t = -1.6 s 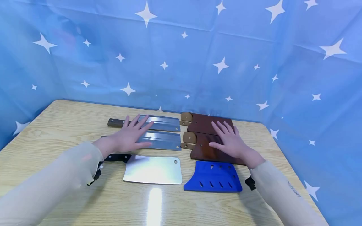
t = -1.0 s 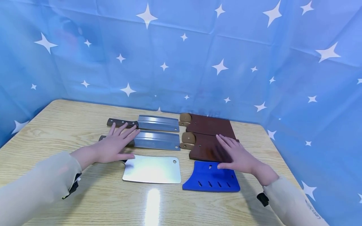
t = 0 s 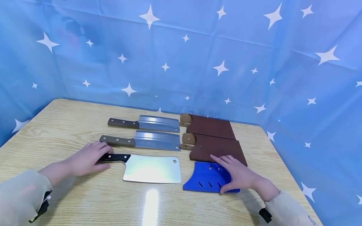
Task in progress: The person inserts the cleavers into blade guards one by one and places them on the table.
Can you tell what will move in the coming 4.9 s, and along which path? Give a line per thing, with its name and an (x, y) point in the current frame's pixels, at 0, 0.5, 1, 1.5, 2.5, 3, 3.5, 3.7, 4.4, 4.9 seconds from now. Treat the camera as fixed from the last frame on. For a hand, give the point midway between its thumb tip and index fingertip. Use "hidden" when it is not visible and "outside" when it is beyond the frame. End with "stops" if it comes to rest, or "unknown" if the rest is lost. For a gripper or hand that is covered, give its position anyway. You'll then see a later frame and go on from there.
steel cleaver with black handle: (139, 166) (138, 165) (137, 158) (152, 137) (155, 136) (155, 139) (155, 141) (155, 147) (152, 154) (150, 161)
blue plastic blade guard: (213, 178) (215, 182) (218, 184) (214, 161) (211, 158) (210, 158) (211, 159) (212, 160) (212, 162) (210, 171)
left hand: (117, 161) (115, 158) (112, 154) (126, 139) (129, 138) (130, 142) (129, 145) (130, 148) (127, 150) (128, 153)
right hand: (219, 174) (223, 181) (227, 183) (225, 163) (222, 159) (221, 159) (222, 160) (222, 160) (224, 162) (222, 170)

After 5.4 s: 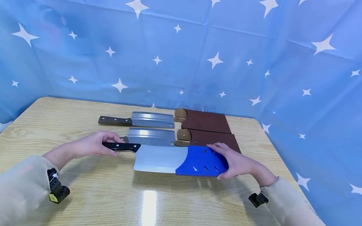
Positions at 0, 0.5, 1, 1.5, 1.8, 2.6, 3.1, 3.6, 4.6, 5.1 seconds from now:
steel cleaver with black handle: (150, 156) (162, 158) (165, 158) (165, 164) (165, 168) (163, 171) stops
blue plastic blade guard: (205, 161) (191, 163) (185, 162) (185, 168) (185, 172) (185, 174) stops
brown leather blade sheath: (209, 139) (209, 139) (209, 139) (209, 139) (209, 139) (209, 139) (209, 139) (212, 148) (219, 151) (221, 154)
left hand: (124, 150) (140, 152) (143, 153) (143, 158) (144, 161) (142, 155) (131, 138) (117, 141) (115, 140) (118, 136)
right hand: (217, 161) (203, 162) (198, 161) (197, 168) (197, 172) (197, 167) (211, 138) (218, 143) (226, 150) (224, 147)

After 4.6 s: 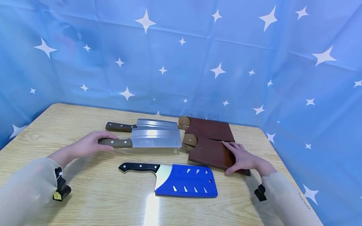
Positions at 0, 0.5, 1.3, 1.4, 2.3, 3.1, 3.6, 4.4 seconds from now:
cleaver with light wooden handle: (140, 139) (144, 136) (147, 139) (148, 139) (159, 140) (167, 138) (167, 138) (156, 144)
brown leather blade sheath: (216, 154) (214, 152) (209, 147) (208, 147) (200, 144) (194, 143) (191, 143) (184, 146)
left hand: (121, 144) (124, 140) (127, 141) (129, 142) (141, 142) (152, 141) (154, 140) (160, 145)
right hand: (228, 157) (227, 154) (222, 149) (221, 149) (214, 145) unknown

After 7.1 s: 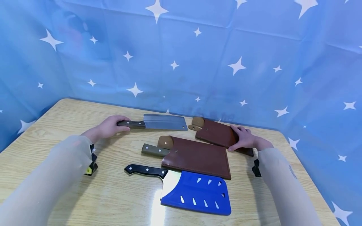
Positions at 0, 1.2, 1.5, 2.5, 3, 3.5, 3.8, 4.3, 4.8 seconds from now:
cleaver with dark wooden handle: (151, 122) (156, 122) (160, 124) (172, 125) (174, 125) (173, 124) (169, 123) stops
brown leather blade sheath: (221, 135) (217, 135) (216, 135) (206, 134) (201, 132) (199, 131) (195, 128) (193, 125) (190, 127)
left hand: (135, 125) (138, 123) (142, 125) (155, 126) (161, 127) (164, 125) (167, 123) stops
right hand: (233, 136) (232, 135) (229, 135) (220, 132) (216, 131) (214, 129) (210, 128) (207, 125) (204, 128)

